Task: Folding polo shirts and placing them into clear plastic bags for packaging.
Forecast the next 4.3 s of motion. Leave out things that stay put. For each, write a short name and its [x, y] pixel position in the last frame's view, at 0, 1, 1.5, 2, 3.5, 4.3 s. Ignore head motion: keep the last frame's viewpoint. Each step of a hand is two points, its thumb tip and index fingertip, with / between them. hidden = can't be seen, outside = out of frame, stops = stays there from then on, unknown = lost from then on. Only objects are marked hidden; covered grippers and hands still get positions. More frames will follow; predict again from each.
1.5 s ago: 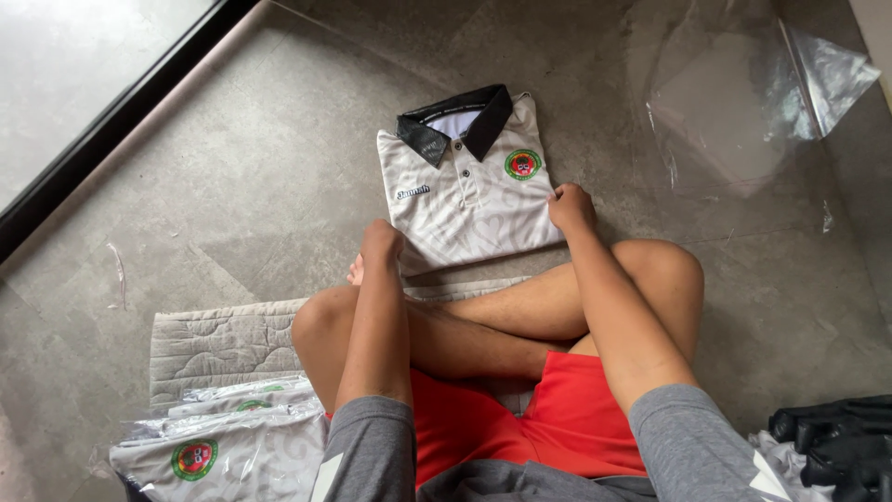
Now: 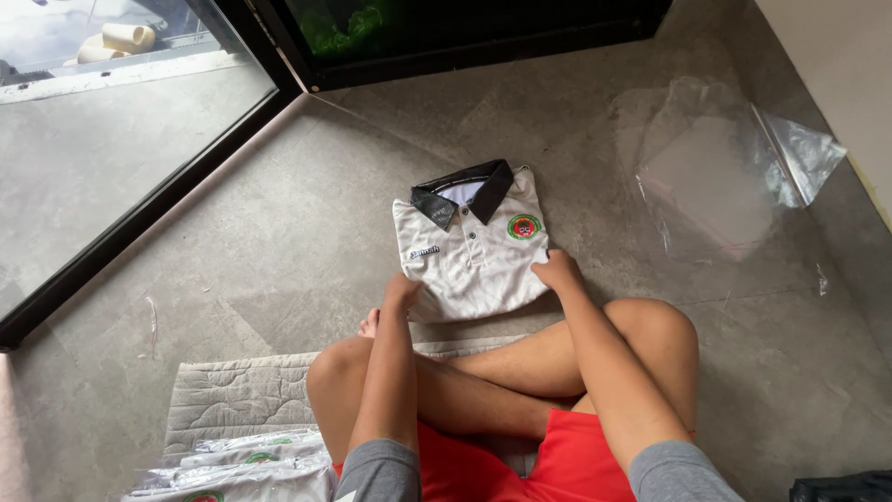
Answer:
left hand: [420, 284]/[410, 283] [420, 307]/[412, 304] [419, 305]/[412, 304] [412, 294]/[403, 292] [400, 218]/[385, 209] [431, 219]/[443, 224]
right hand: [533, 266]/[551, 256] [555, 285]/[557, 288] [550, 289]/[557, 287] [544, 269]/[559, 270] [517, 202]/[522, 183] [491, 211]/[481, 223]

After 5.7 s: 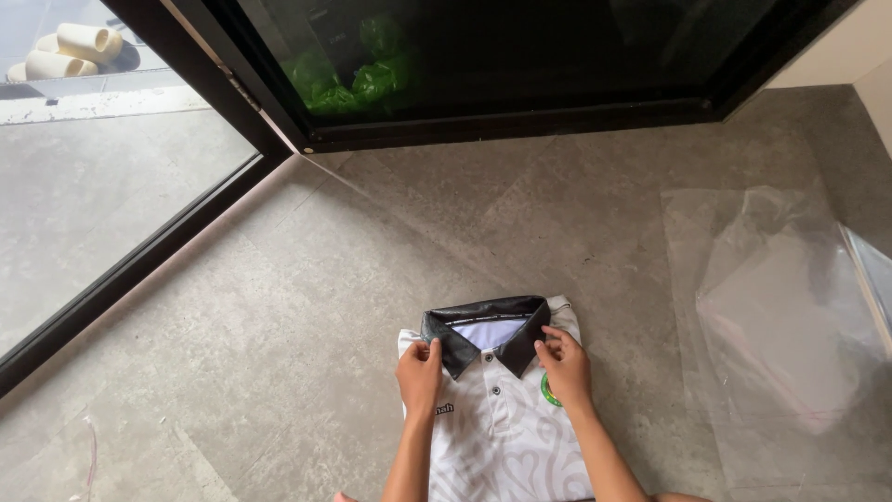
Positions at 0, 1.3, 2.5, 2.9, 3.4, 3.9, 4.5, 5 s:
white polo shirt with black collar: [499, 409] [502, 407] [514, 392] stops
clear plastic bag: [769, 332] [769, 332] [769, 332] [769, 332] [796, 329] [797, 338] stops
left hand: [434, 342]/[436, 351] [479, 354]/[477, 353] [705, 404]/[688, 381] [684, 425]/[670, 389] [699, 423]/[689, 401] [699, 424]/[703, 383] [698, 420]/[704, 401] [709, 400]/[687, 399]
right hand: [538, 348]/[541, 332] [521, 356]/[531, 335] [696, 383]/[701, 363] [767, 453]/[784, 424] [738, 454]/[745, 435] [753, 457]/[775, 426] [769, 443]/[777, 443] [777, 442]/[780, 438]

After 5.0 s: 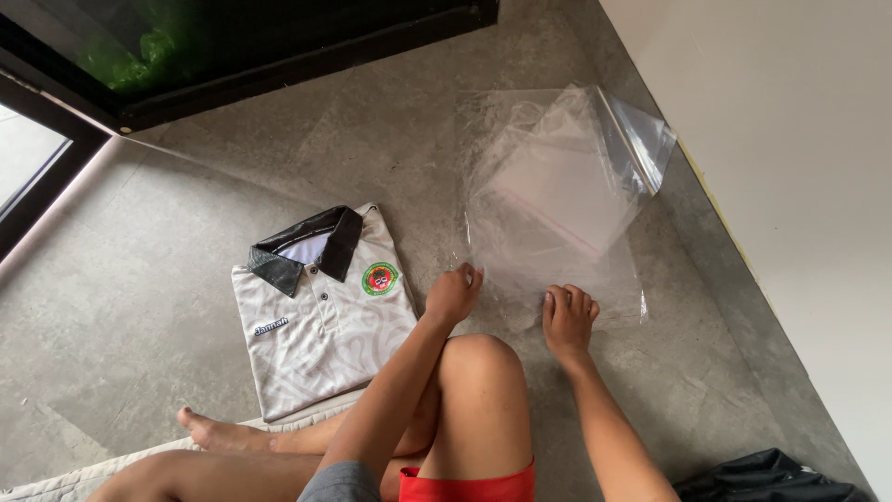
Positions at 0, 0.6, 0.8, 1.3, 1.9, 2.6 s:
clear plastic bag: [548, 208] [549, 208] [548, 208] [543, 215] [548, 217] [400, 222]
left hand: [478, 273]/[471, 281] [472, 284]/[472, 289] [469, 283]/[471, 290] [469, 291]/[470, 292] [467, 302]/[468, 304] [287, 284]/[290, 278]
right hand: [548, 296]/[550, 292] [546, 298]/[549, 293] [545, 297]/[547, 293] [546, 297]/[547, 293] [585, 313]/[594, 312] [449, 291]/[456, 287]

